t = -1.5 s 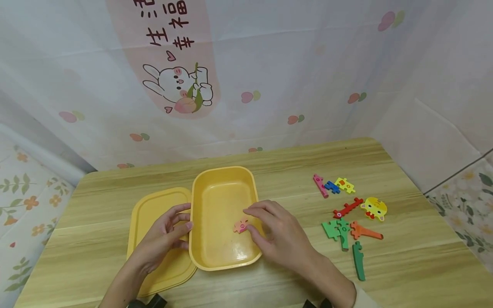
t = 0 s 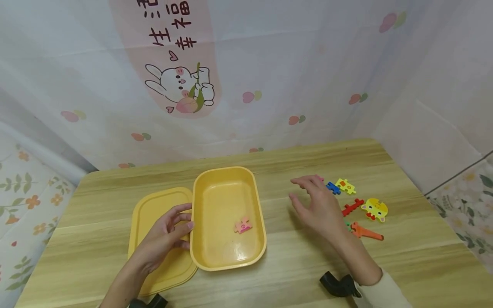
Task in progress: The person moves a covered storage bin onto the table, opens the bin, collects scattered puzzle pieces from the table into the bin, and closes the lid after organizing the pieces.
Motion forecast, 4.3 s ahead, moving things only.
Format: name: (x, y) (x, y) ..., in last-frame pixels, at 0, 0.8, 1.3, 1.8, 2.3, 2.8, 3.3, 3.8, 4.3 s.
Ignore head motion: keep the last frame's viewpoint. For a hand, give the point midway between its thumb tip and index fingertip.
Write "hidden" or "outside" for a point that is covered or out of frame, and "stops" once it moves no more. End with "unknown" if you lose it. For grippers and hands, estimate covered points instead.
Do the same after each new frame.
long pink puzzle piece: (319, 179) hidden hidden (317, 183) (317, 187) (315, 189) stops
right hand: (293, 191) (306, 187) (311, 189) stops

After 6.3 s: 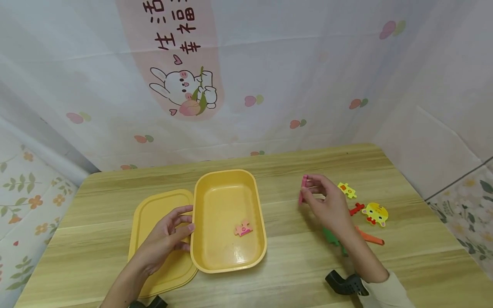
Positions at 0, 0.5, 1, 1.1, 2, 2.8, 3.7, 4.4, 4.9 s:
long pink puzzle piece: (303, 189) (299, 187) (296, 189) (295, 189) (284, 196) (275, 201) (269, 207) (263, 212) (260, 215)
right hand: (305, 185) (302, 183) (298, 183) (297, 183) (288, 188) (279, 193) (270, 200) (264, 205) (262, 208)

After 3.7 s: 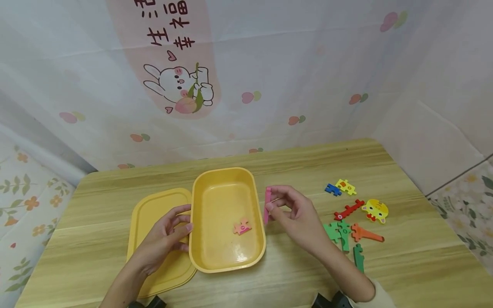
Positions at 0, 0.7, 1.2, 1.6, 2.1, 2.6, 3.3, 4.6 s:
long pink puzzle piece: (267, 205) (262, 211) (258, 214) (253, 215) (248, 219) (245, 222) (229, 255) (229, 255)
right hand: (269, 199) (262, 205) (260, 207) (253, 216) (248, 222) (246, 227) (248, 228) (274, 202)

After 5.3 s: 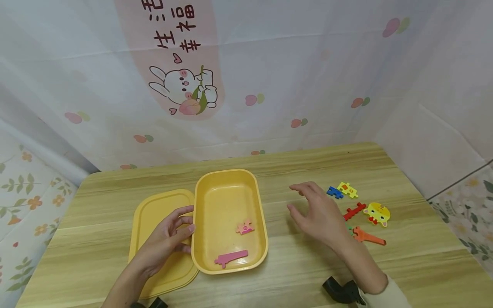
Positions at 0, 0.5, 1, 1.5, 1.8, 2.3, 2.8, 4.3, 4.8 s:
blue puzzle piece: (335, 193) hidden hidden hidden hidden (328, 196) (328, 196) (322, 193) (314, 193)
right hand: (292, 199) (306, 194) (317, 196) (322, 197) (325, 195) (327, 195) (328, 195) (321, 193) (314, 193)

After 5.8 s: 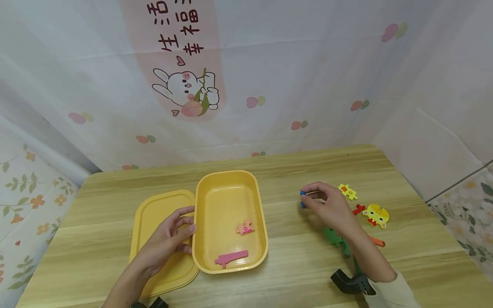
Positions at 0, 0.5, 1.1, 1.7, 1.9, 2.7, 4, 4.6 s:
blue puzzle piece: (303, 199) (298, 201) (290, 203) (281, 209) (278, 211) (265, 221) (256, 228) (253, 229)
right hand: (304, 195) (300, 196) (292, 199) (282, 205) (280, 208) (266, 217) (256, 228) (255, 231)

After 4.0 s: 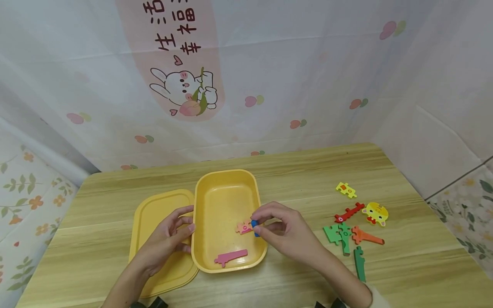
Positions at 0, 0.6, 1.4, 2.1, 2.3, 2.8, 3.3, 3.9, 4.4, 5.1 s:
blue puzzle piece: (255, 227) (252, 228) (248, 237) stops
light green puzzle piece: (332, 234) (332, 234) (332, 234) (332, 234) (332, 234) (332, 234) (332, 234) (332, 235) (330, 233) (323, 228)
right hand: (254, 227) (254, 230) (261, 221) (291, 221) (299, 224) (320, 233) (328, 238) (329, 236) (327, 233) (321, 229)

